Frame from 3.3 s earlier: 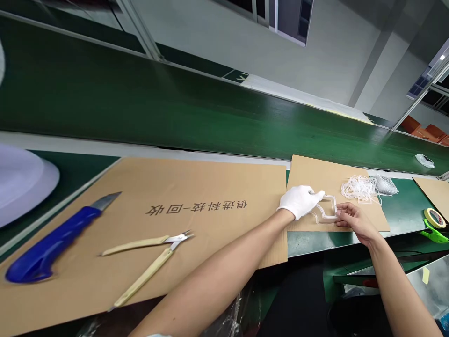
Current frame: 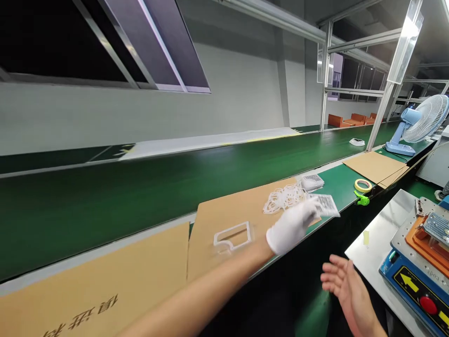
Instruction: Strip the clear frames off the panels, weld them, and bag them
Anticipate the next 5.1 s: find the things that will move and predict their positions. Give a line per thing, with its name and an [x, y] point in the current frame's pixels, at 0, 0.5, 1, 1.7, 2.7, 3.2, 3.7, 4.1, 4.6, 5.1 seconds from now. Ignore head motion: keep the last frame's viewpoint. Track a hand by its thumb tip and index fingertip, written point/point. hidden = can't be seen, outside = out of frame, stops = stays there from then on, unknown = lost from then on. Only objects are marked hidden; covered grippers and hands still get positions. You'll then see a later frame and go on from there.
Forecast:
clear plastic frame: [233, 240] [233, 240] [233, 240] [233, 240] [233, 240] [233, 240] [233, 240] [238, 246] stops
black panel with silver rim: [323, 205] outside outside outside outside [235, 323] [231, 263] [228, 236] [229, 237] [234, 239]
bubble wrap sleeve: [323, 205] outside outside outside outside outside hidden hidden hidden hidden
left hand: [318, 213]/[324, 213] [272, 335]/[288, 318] outside outside unknown
right hand: [350, 259]/[330, 258] [288, 313]/[294, 334] outside [289, 303]/[305, 282] outside/[260, 299] outside/[246, 294] [236, 301]/[253, 241] [239, 259]/[241, 218] [239, 259]/[240, 224] [238, 260]/[240, 224]

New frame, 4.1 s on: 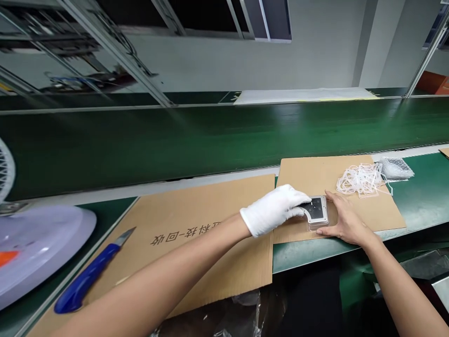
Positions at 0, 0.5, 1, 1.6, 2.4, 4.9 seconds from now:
left hand: [312, 209]/[307, 214] [312, 211]/[307, 214] [302, 210]/[302, 213] [307, 212]/[304, 211] [308, 198]/[307, 201] outside
right hand: [317, 231]/[323, 191] [317, 231]/[321, 196] [316, 232]/[321, 196] [318, 227]/[310, 223] [321, 225]/[313, 220] unknown

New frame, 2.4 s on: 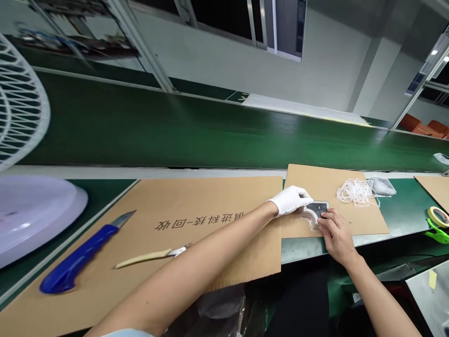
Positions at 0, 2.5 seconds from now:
left hand: [313, 202]/[310, 205] outside
right hand: [324, 226]/[317, 221] outside

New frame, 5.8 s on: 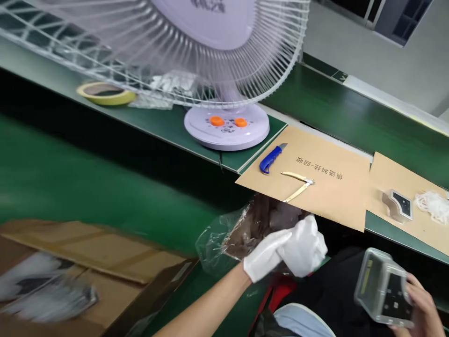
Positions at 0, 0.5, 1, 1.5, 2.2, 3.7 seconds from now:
clear plastic frame: [397, 207] [397, 207] [397, 207] [397, 207] [428, 244] outside
black panel with silver rim: [401, 203] [401, 203] [401, 203] [401, 203] [439, 242] outside
black panel in clear housing: [386, 290] [382, 302] hidden hidden [392, 153] [392, 153]
white soft bag: [304, 247] [375, 277] hidden hidden [389, 157] [389, 157]
left hand: [295, 230]/[303, 231] [416, 269]/[434, 280] unknown
right hand: [389, 310]/[401, 289] outside/[447, 323] outside [418, 237]/[424, 224] [423, 261]/[447, 228] outside

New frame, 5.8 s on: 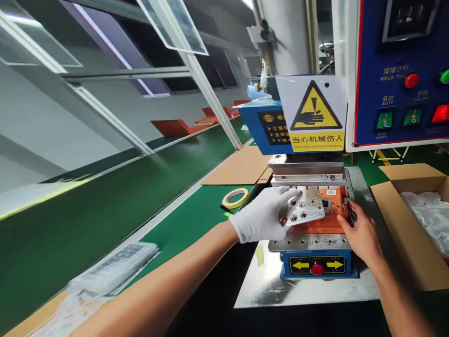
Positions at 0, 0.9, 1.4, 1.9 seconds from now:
perforated metal plate: [303, 206] hidden hidden [333, 198]

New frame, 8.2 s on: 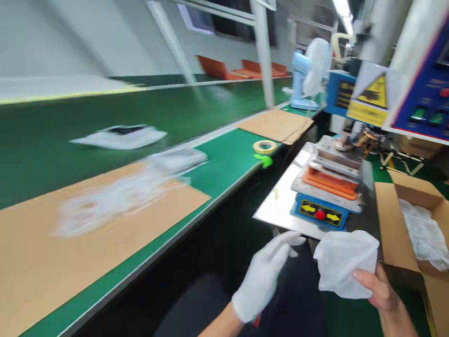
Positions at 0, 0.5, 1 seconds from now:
white soft bag: [346, 264] [268, 284] outside
left hand: [288, 242]/[296, 238] [182, 327]/[215, 287] outside
right hand: [359, 270]/[347, 247] [258, 267]/[258, 251] [209, 286]/[218, 271]

